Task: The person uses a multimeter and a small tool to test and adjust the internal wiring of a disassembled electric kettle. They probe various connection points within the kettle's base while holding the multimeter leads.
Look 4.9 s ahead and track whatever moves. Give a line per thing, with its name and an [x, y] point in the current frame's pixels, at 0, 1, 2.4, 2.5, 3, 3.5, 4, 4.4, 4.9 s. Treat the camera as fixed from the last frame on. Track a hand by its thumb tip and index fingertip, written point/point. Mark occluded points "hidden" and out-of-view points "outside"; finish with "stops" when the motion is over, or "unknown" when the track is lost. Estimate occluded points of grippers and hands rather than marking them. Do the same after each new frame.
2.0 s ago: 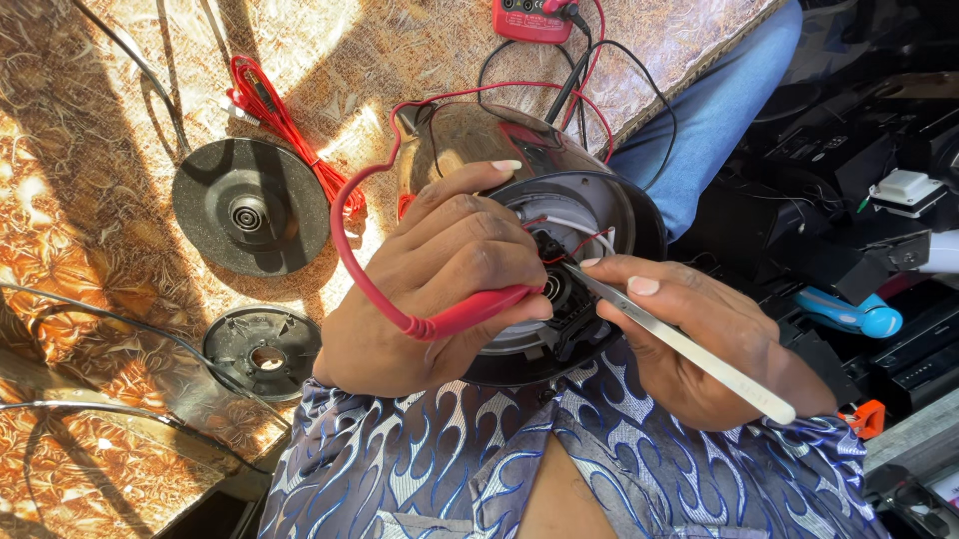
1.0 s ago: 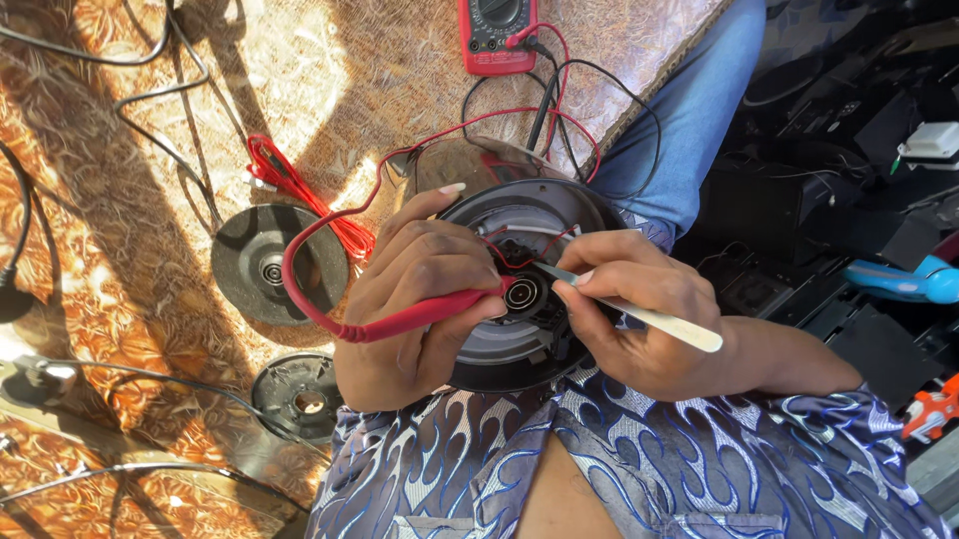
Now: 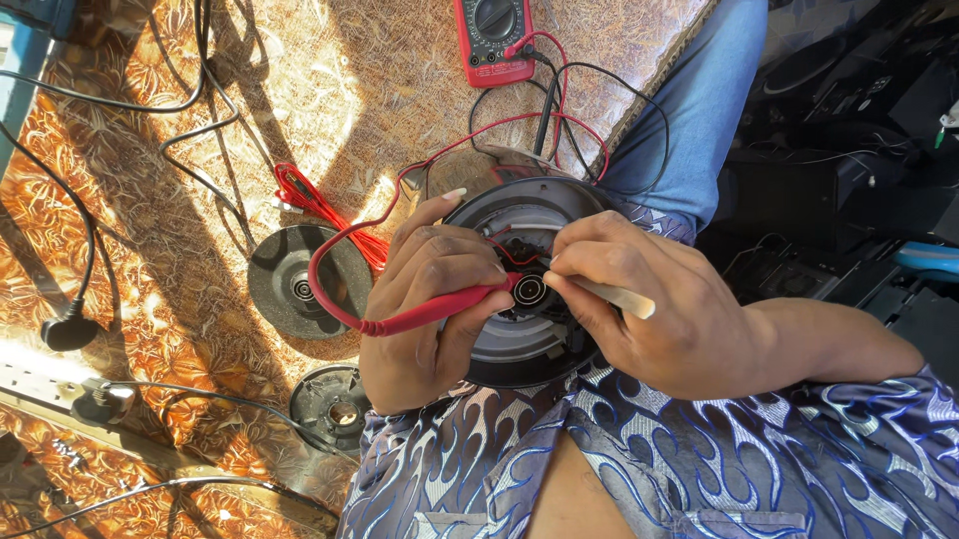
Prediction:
steel electric kettle: [518, 262] [504, 242] [481, 197] [481, 196] [481, 192] [499, 195] [511, 203] [524, 212] [516, 223]
red multimeter probe: [441, 307] [427, 297] [415, 295] [415, 295] [409, 293] [412, 287] [411, 282] [428, 288] [434, 297]
metal tweezers: [596, 287] [595, 278] [603, 299] [602, 301] [595, 305] [605, 306] [661, 271] [667, 276] [620, 310]
left hand: [505, 299]/[499, 278] [492, 282]/[490, 265] [482, 261]/[478, 250] [480, 262]/[479, 249] [475, 258]/[474, 250] [481, 262]/[478, 251] [481, 259]/[478, 247] [498, 267]/[493, 255] [505, 275]/[498, 261]
right hand: [553, 280]/[565, 266] [550, 275]/[550, 259] [554, 283]/[559, 267] [547, 282]/[559, 270] [539, 279]/[566, 276] [543, 279]/[578, 280] [577, 268]/[597, 240] [589, 280]/[599, 248] [559, 288]/[567, 268]

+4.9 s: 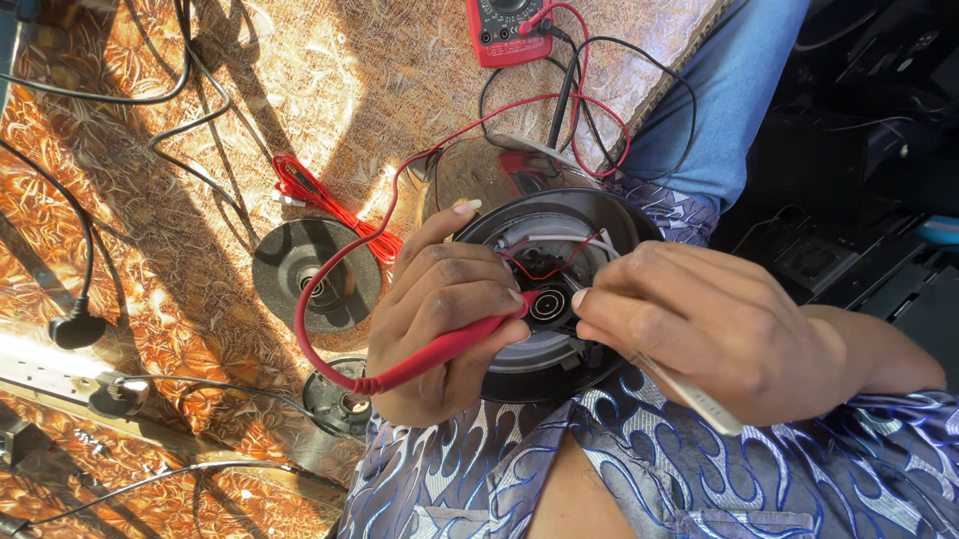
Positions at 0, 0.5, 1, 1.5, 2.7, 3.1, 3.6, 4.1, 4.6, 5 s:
steel electric kettle: [536, 264] [509, 271] [496, 287] [496, 288] [498, 291] [494, 293] [498, 288] [528, 284] [552, 285] [557, 290]
red multimeter probe: [447, 347] [450, 343] [460, 336] [466, 341] [470, 343] [470, 344] [463, 338] [453, 343] [456, 342] [467, 349]
metal tweezers: [649, 359] [650, 342] [661, 349] [652, 352] [648, 354] [647, 352] [656, 351] [669, 326] [658, 319] [661, 318]
right hand: [582, 330]/[590, 309] [577, 343]/[578, 308] [618, 339]/[595, 318] [609, 353]/[594, 323] [608, 349]/[596, 323] [608, 327]/[599, 324] [626, 341]/[618, 316] [637, 326]/[647, 296] [610, 313]/[637, 278] [615, 311]/[629, 278]

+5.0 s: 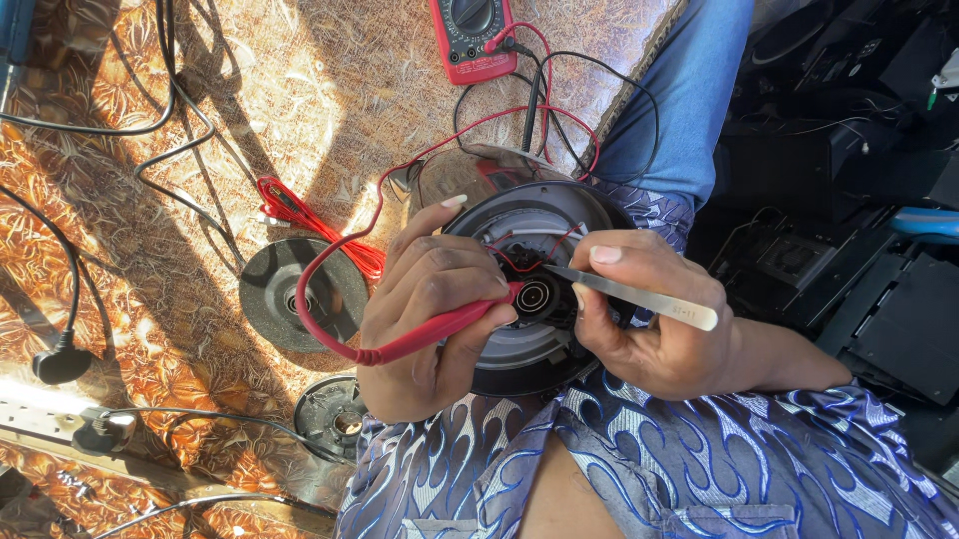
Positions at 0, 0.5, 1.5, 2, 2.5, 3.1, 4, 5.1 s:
steel electric kettle: [523, 265] [513, 268] [488, 263] [482, 257] [477, 250] [464, 234] [462, 207] [466, 198]
red multimeter probe: [442, 326] [438, 326] [436, 322] [443, 326] [446, 329] [440, 332] [414, 318] [400, 303]
metal tweezers: [629, 293] [625, 305] [615, 301] [624, 292] [619, 291] [623, 290] [609, 294] [601, 304]
left hand: [505, 309]/[500, 293] [502, 307]/[500, 293] [493, 301]/[485, 284] [500, 304]/[490, 289] [500, 305]/[493, 291] [489, 292]/[483, 285] [474, 271]/[470, 260] [466, 264]/[465, 254]
right hand: [586, 292]/[596, 258] [576, 290]/[595, 272] [563, 284]/[583, 282] [568, 286]/[587, 269] [563, 284]/[583, 267] [567, 279]/[591, 270] [556, 273]/[561, 263] [550, 280]/[554, 271]

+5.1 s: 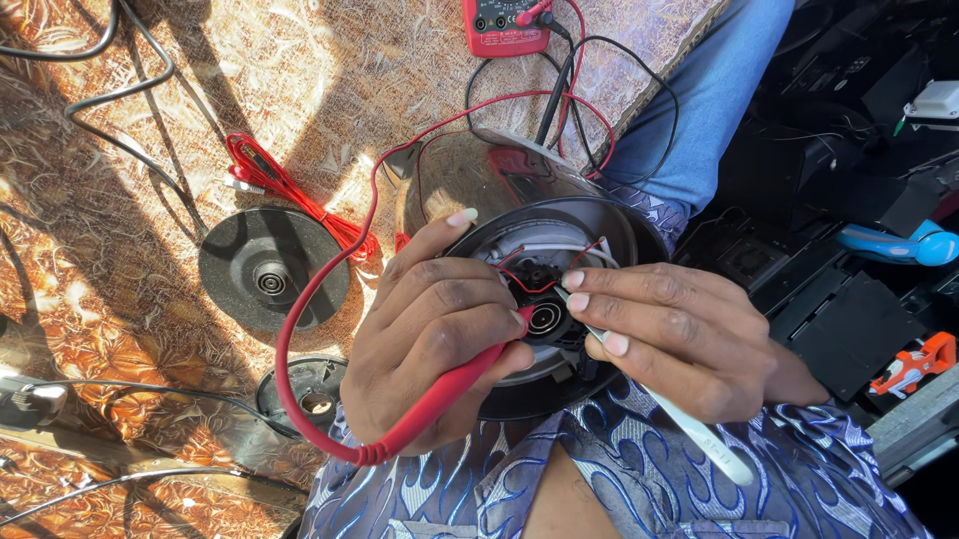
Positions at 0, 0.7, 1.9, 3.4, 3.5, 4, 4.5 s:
steel electric kettle: [532, 268] [565, 282] [537, 304] [546, 312] [544, 311] [544, 306] [548, 301]
red multimeter probe: [448, 388] [474, 400] stops
metal tweezers: [652, 385] [747, 357] [671, 394] [681, 413] [682, 415] [691, 411] [680, 385]
left hand: [531, 354]/[521, 329] [556, 366]/[546, 343] [552, 374]/[540, 355] stops
right hand: [591, 341]/[605, 342] [670, 345]/[679, 326] [617, 360]/[653, 358] [655, 398]/[639, 383] [655, 410]/[645, 387] [644, 393]/[674, 377] [643, 365]/[668, 348]

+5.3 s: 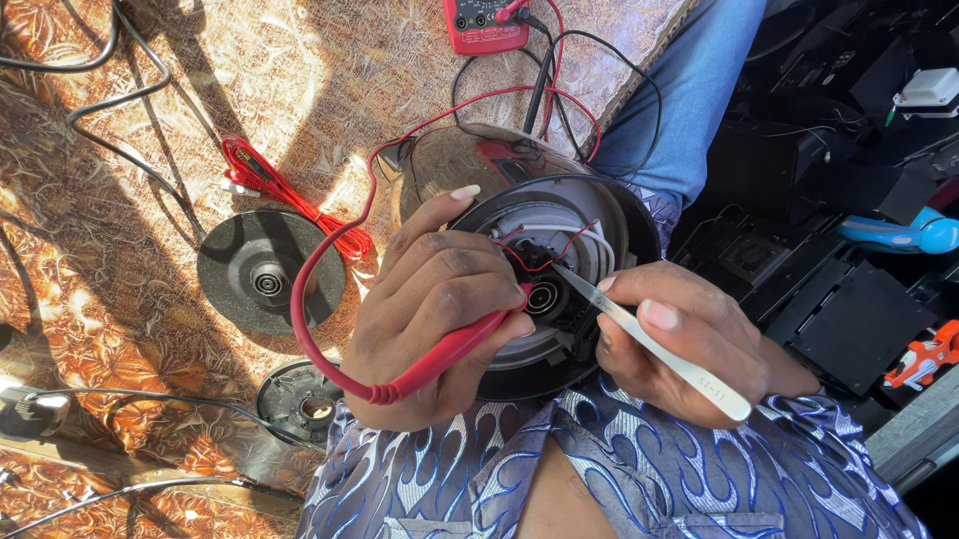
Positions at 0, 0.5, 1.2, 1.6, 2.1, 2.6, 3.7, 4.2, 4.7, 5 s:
steel electric kettle: [526, 256] [523, 258] [517, 253] [519, 252] [518, 250] [520, 251] [519, 243] [516, 239] [516, 234] [513, 227]
red multimeter probe: [451, 347] [451, 346] [447, 346] [448, 349] [443, 346] [448, 348] [444, 346] [444, 347] [438, 343] [428, 342]
metal tweezers: [649, 340] [639, 332] [649, 308] [650, 307] [653, 302] [664, 308] [637, 330] [646, 318] stops
left hand: [528, 321]/[518, 302] [529, 321]/[518, 301] [522, 318]/[513, 299] [524, 320]/[518, 297] [522, 314]/[514, 297] [524, 316]/[516, 299] [521, 313]/[514, 297] [522, 314]/[512, 294] [514, 307]/[507, 296] [507, 303]/[503, 289]
right hand: [611, 322]/[654, 303] [598, 310]/[634, 296] [615, 299]/[630, 281] [618, 300]/[630, 278] [620, 297]/[628, 278] [628, 300]/[635, 286] [610, 321]/[600, 309] [611, 306]/[609, 297] [608, 302]/[601, 302] [604, 299]/[605, 301]

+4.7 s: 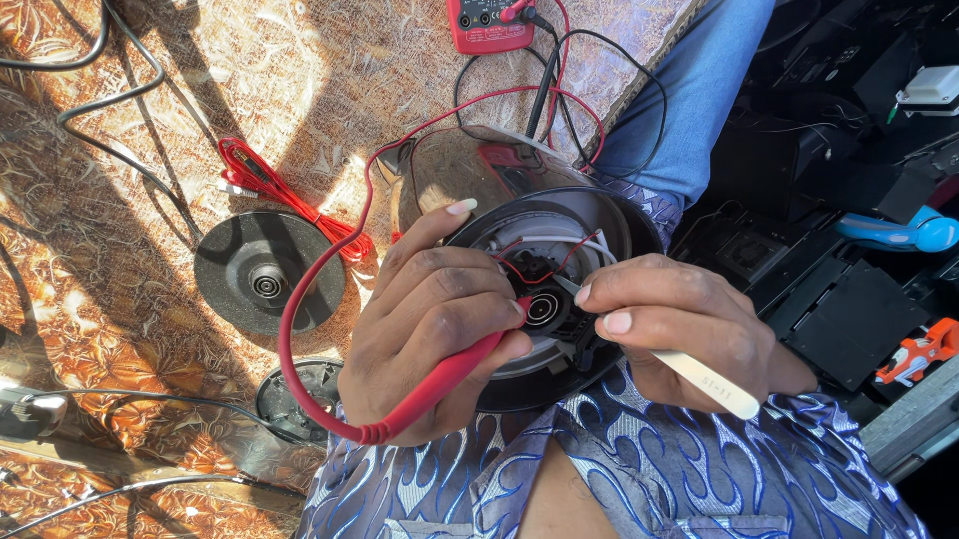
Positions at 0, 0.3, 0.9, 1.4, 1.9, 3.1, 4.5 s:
steel electric kettle: [527, 262] [525, 255] [517, 244] [508, 240] [505, 237] [516, 262] [482, 258]
red multimeter probe: [448, 374] [437, 373] [423, 371] [420, 370] [421, 368] [436, 371] [434, 376]
metal tweezers: [655, 346] [659, 343] [662, 342] [657, 347] [655, 353] [656, 352] [634, 337]
left hand: [526, 339]/[518, 324] [519, 334]/[513, 317] [509, 328]/[503, 309] [506, 321]/[498, 307] [503, 321]/[498, 303] [517, 338]/[507, 322] [501, 339]/[496, 321]
right hand: [618, 327]/[611, 325] [613, 323]/[615, 325] [591, 329]/[622, 330] [595, 343]/[619, 336] [605, 363]/[619, 341] [593, 316]/[602, 309] [575, 312]/[579, 297]

